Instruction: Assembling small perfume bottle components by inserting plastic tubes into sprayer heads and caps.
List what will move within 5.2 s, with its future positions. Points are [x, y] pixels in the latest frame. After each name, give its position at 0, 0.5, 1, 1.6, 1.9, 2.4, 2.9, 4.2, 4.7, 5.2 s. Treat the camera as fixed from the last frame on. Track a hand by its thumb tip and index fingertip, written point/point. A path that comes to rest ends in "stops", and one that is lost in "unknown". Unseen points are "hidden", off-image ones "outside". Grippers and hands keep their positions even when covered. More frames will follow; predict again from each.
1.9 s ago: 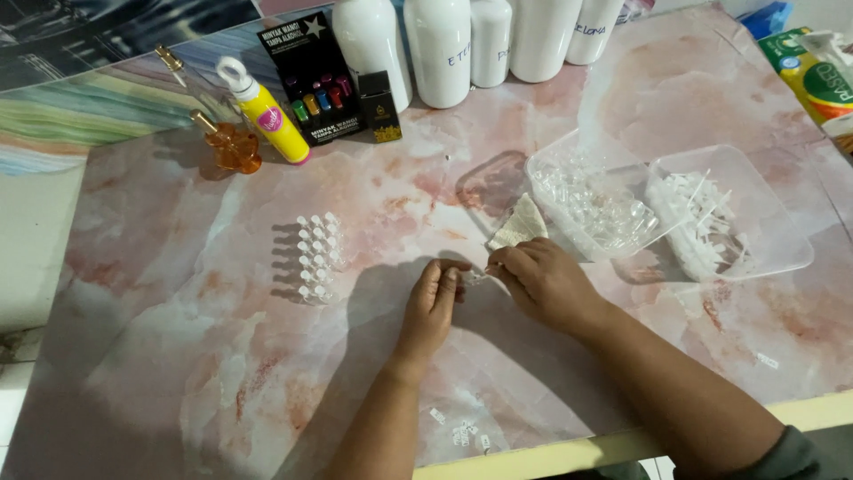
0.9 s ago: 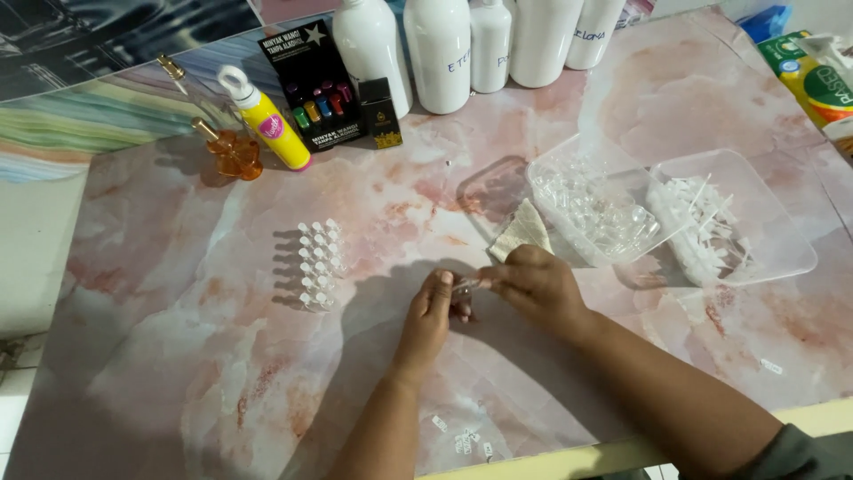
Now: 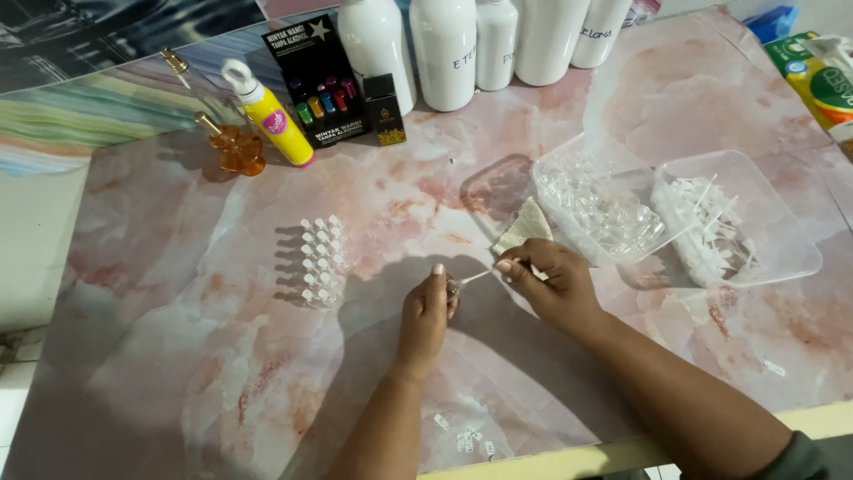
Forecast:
small clear glass vial: [453, 288] [456, 289] [454, 290] [456, 290] [467, 297] [468, 293] [466, 294] [463, 285] [466, 296] [468, 299]
thin white stick: [478, 276] [485, 273] [480, 284] [481, 284] [478, 294] [472, 291] [476, 293] [482, 277] [479, 293] [478, 292]
left hand: [439, 265]/[451, 311] [443, 268]/[454, 311] [444, 267]/[456, 309] [442, 270]/[453, 313] [458, 277]/[462, 318] [449, 282]/[468, 311] [449, 279]/[470, 306] [474, 288]/[469, 269] [451, 276]/[474, 318] [452, 281]/[474, 319]
right hand: [500, 261]/[498, 262] [505, 261]/[507, 259] [497, 273]/[495, 271] [503, 275]/[501, 270] [487, 286]/[485, 280] [487, 293]/[484, 287] [491, 289]/[484, 281] [483, 277]/[484, 276] [488, 290]/[482, 285] [489, 288]/[486, 280]

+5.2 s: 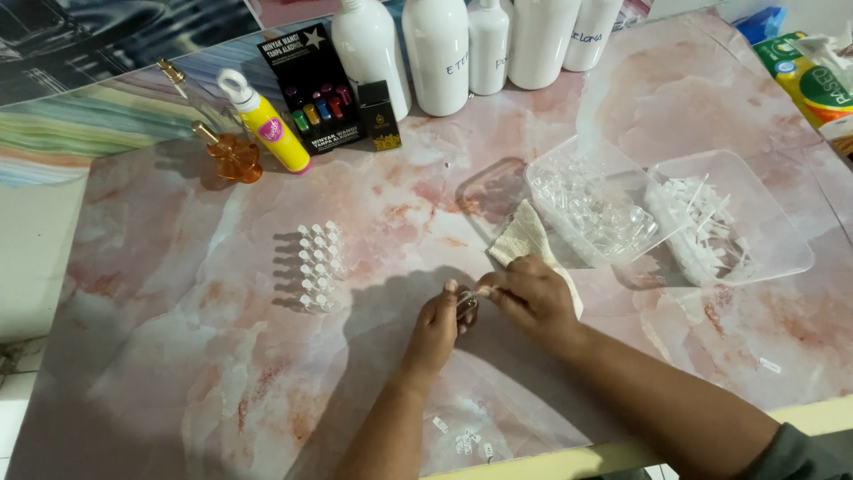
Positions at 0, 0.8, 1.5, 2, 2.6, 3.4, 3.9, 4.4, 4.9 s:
small clear glass vial: [465, 300] [466, 291] [450, 286] [458, 289] [444, 278] [462, 281] [475, 293] stops
thin white stick: [475, 293] [479, 281] [483, 271] [498, 248] [488, 255] [475, 258] stops
cream wiping cloth: [525, 241] [525, 241] [525, 241] [525, 241] [525, 241] [540, 270] [517, 314] [518, 322] [508, 322]
left hand: [449, 283]/[472, 320] [457, 288]/[466, 289] [455, 290]/[456, 269] [469, 292]/[462, 272] [438, 278]/[432, 257] [470, 293]/[451, 257] [495, 312]/[481, 273] [487, 310]/[480, 267] [482, 304]/[470, 264]
right hand: [486, 289]/[482, 281] [511, 270]/[511, 263] [493, 253]/[491, 256] [510, 238]/[506, 244] [491, 280]/[484, 280] [571, 234]/[576, 234] [489, 280]/[484, 271] [484, 289]/[479, 278] [478, 299]/[473, 291]

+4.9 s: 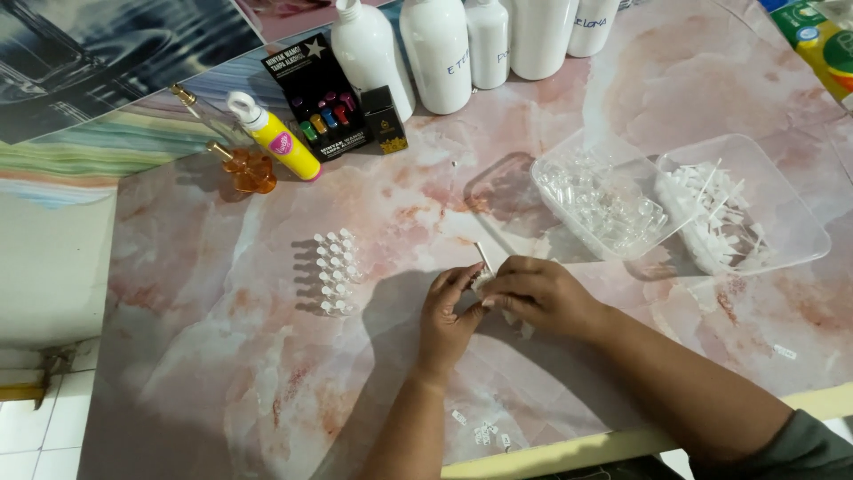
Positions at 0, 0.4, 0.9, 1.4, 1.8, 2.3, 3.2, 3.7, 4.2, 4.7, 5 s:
small clear glass vial: [480, 289] [483, 292] [478, 290] [477, 292] [485, 281] [490, 269] [474, 290] [480, 299] [487, 299] [493, 298] [503, 272]
cream wiping cloth: [514, 317] [517, 327] [512, 326] [512, 333] [514, 325] [493, 314] [483, 335] [489, 338] [492, 297] [500, 346] [522, 328]
left hand: [491, 299]/[477, 262] [493, 302]/[471, 261] [486, 299]/[464, 263] [494, 298]/[481, 263] [505, 301]/[464, 248] [475, 284]/[475, 280] [457, 279]/[476, 284] [466, 282]/[481, 302] [502, 300]/[484, 275] [472, 283]/[491, 289] [510, 297]/[488, 253]
right hand: [485, 297]/[480, 289] [484, 277]/[483, 275] [483, 287]/[483, 281] [476, 294]/[464, 294] [486, 288]/[482, 264] [485, 284]/[487, 255] [480, 295]/[469, 282] [481, 307]/[483, 293] [490, 270]/[496, 299] [504, 297]/[512, 289] [515, 274]/[528, 274]

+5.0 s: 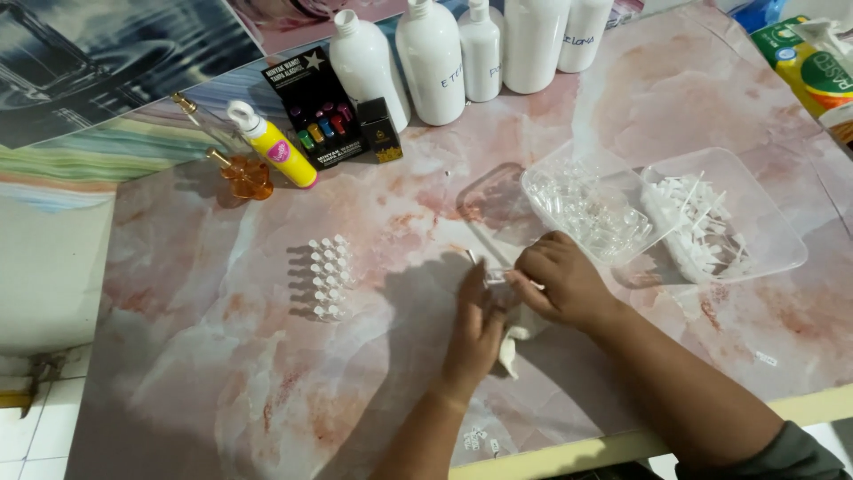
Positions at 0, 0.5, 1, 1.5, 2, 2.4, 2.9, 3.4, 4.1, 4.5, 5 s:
small clear glass vial: [497, 277] [458, 284] [471, 289] [486, 294] [450, 282] stops
cream wiping cloth: [516, 333] [523, 333] [502, 326] [497, 318] [540, 303] [576, 292] stops
left hand: [504, 303]/[483, 259] [473, 293]/[457, 266] [497, 314]/[492, 308] [496, 300]/[485, 283] [466, 288]/[453, 269] [467, 293]/[452, 275] [463, 295]/[440, 257] [460, 297]/[440, 257] [630, 245]/[610, 204] [766, 185]/[732, 193] [817, 192]/[715, 196]
right hand: [509, 279]/[521, 280] [516, 298]/[528, 266] [485, 284]/[475, 274] [489, 267]/[481, 271] [506, 287]/[500, 268] [479, 295]/[460, 257] [482, 292]/[465, 256] [481, 298]/[463, 258] [636, 233]/[634, 204] [717, 209]/[712, 185] [740, 197]/[736, 179]

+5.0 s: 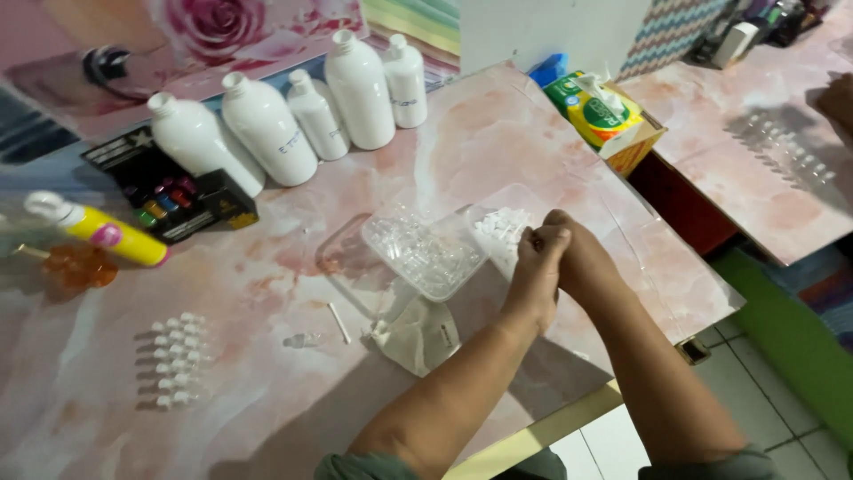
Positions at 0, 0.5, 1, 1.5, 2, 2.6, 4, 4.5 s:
left hand: [572, 221]/[524, 226] [495, 363]/[416, 290] [331, 345]/[317, 325] [323, 347]/[313, 323] [325, 348]/[311, 334] [329, 353]/[317, 343] [323, 353]/[316, 338] [314, 343]/[318, 331]
right hand: [529, 229]/[524, 214] [441, 281]/[427, 269] [311, 322]/[306, 310] [309, 328]/[295, 320] [307, 334]/[293, 326] [326, 336]/[309, 327] [327, 344]/[326, 336] [318, 361]/[311, 306]

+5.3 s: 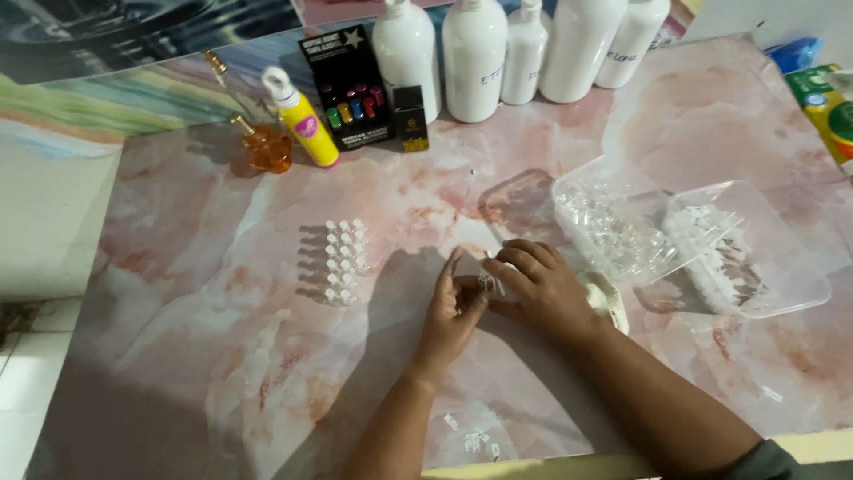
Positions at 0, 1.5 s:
small clear glass vial: [485, 283] [374, 285]
left hand: [488, 297]/[456, 249] [405, 297]/[364, 284]
right hand: [478, 296]/[481, 262] [376, 286]/[368, 270]

